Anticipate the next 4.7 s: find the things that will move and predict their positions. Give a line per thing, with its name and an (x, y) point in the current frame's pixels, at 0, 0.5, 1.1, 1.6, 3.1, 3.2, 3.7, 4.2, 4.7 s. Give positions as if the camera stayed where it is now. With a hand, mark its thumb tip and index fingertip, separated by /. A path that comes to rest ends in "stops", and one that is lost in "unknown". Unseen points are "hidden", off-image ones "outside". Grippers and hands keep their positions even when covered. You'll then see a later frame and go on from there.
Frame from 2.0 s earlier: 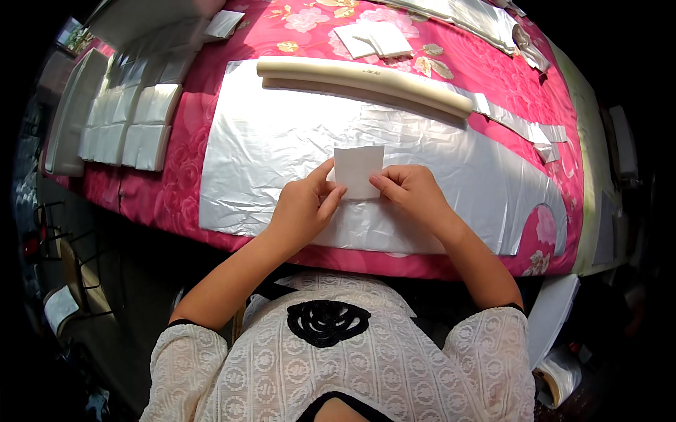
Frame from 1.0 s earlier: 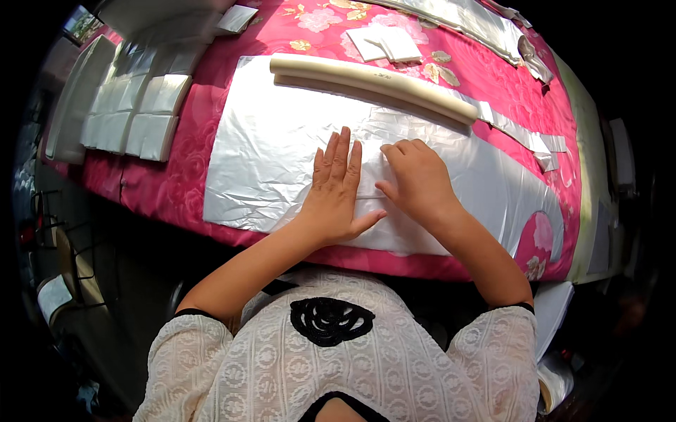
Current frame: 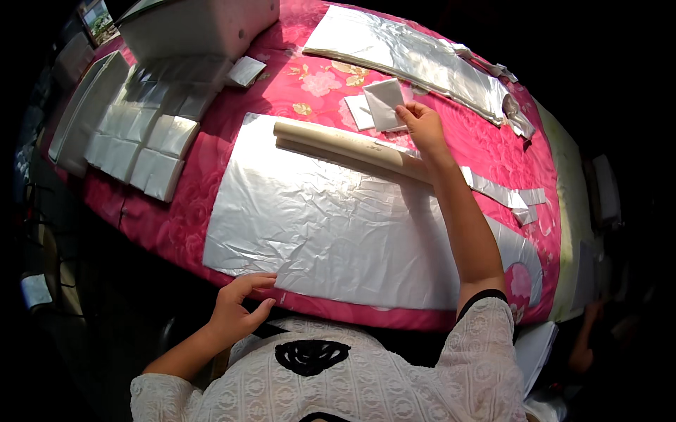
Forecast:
cream-colored roller tube: (370, 150) (370, 150) (360, 157) (402, 243) (416, 232) stops
stack of folded white plastic bags: (367, 113) (367, 113) (367, 113) (367, 113) (338, 180) (329, 213) (321, 224) (309, 217) (289, 195)
left hand: (271, 304)/(272, 282) (283, 302)/(287, 281) (342, 277)/(350, 250) (411, 292)/(418, 245) (339, 195)/(330, 168) (335, 231)/(316, 189) (320, 234)/(309, 194) (304, 231)/(298, 208) (273, 202)/(272, 195)
right hand: (392, 112)/(391, 113) (406, 133)/(413, 127) (421, 206)/(427, 181) (427, 267)/(429, 243) (334, 203)/(338, 170) (331, 233)/(335, 178) (337, 230)/(318, 201) (319, 223)/(317, 208) (319, 217)/(316, 202)

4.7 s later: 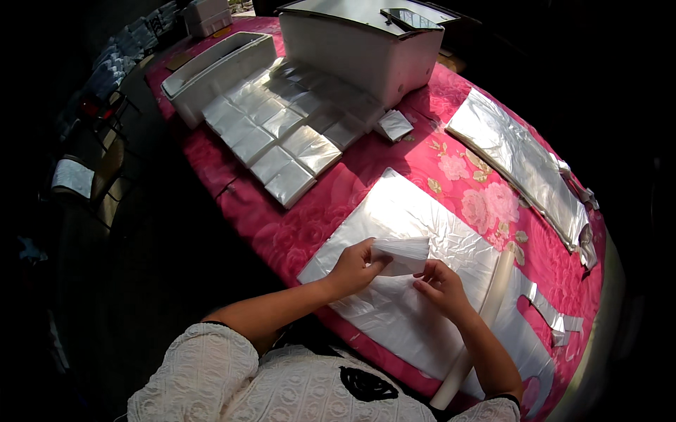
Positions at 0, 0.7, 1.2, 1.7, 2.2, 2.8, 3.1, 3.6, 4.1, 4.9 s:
stack of folded white plastic bags: (400, 255) (355, 147) (329, 116) (331, 118) (327, 119) (328, 122) (330, 120) (324, 116) stops
left hand: (387, 256)/(388, 249) (343, 148)/(346, 151) (317, 131)/(317, 110) (313, 134)/(322, 121) (308, 138)/(322, 125) (304, 133)/(329, 124) (306, 128)/(332, 126) (309, 154)/(330, 133) (299, 184)/(310, 147) (286, 225)/(298, 173)
right hand: (416, 284)/(418, 270) (371, 169)/(368, 177) (339, 119)/(340, 130) (343, 114)/(340, 123) (336, 115)/(335, 124) (361, 142)/(375, 140) (346, 131)/(362, 131) (339, 166)/(359, 167) (337, 159)/(356, 164) (356, 157)/(379, 151)

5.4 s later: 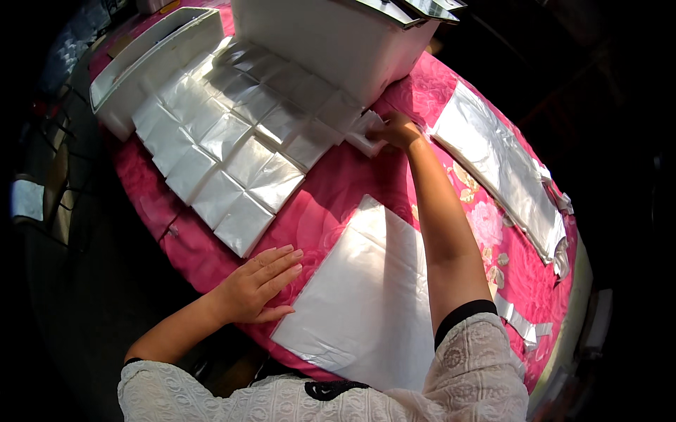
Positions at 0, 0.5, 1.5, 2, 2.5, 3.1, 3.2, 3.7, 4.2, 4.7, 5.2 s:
cream-colored roller tube: (470, 335) (470, 335) (470, 335) (470, 335) (470, 335) (470, 335) (470, 335) (470, 335) (470, 335) (464, 354) (447, 365)
stack of folded white plastic bags: (368, 133) (356, 268) (352, 320) (347, 323) (310, 237) (313, 151) (308, 150) (299, 148) (307, 149) stops
left hand: (291, 307)/(300, 265) (353, 300)/(327, 240) (330, 309)/(334, 294) (325, 311)/(332, 294) (305, 244)/(307, 224) (275, 224)/(271, 199) (277, 227)/(274, 203) (292, 198)/(288, 176) (297, 179)/(294, 145) (367, 271)/(387, 243) (431, 384)/(454, 351)
right hand: (367, 136)/(376, 124) (356, 273)/(368, 254) (370, 318)/(361, 302) (363, 311)/(353, 297) (325, 239)/(319, 234) (324, 140)/(324, 150) (318, 131)/(315, 140) (324, 137)/(325, 146) (407, 250)/(399, 240) (449, 342)/(478, 318) (454, 362)/(470, 343)

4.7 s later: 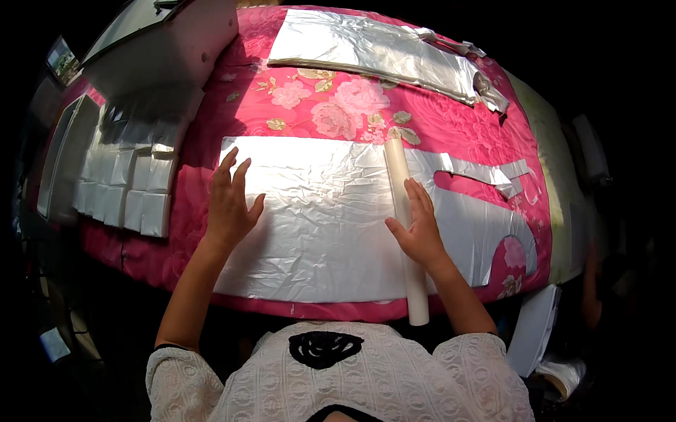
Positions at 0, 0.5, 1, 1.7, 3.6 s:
cream-colored roller tube: (408, 227) (416, 254) (431, 256) (418, 254) (415, 232)
flat white plastic bag with handles: (354, 218) (354, 218) (358, 216) (338, 214) (337, 189)
left hand: (259, 196)/(248, 162) (403, 277)/(403, 230) (429, 279)/(433, 240) (278, 234)/(281, 238) (401, 255)/(403, 221)
right hand: (386, 224)/(404, 184) (424, 245)/(430, 218) (521, 237)/(523, 236) (403, 319)/(425, 310) (239, 209)/(254, 168)

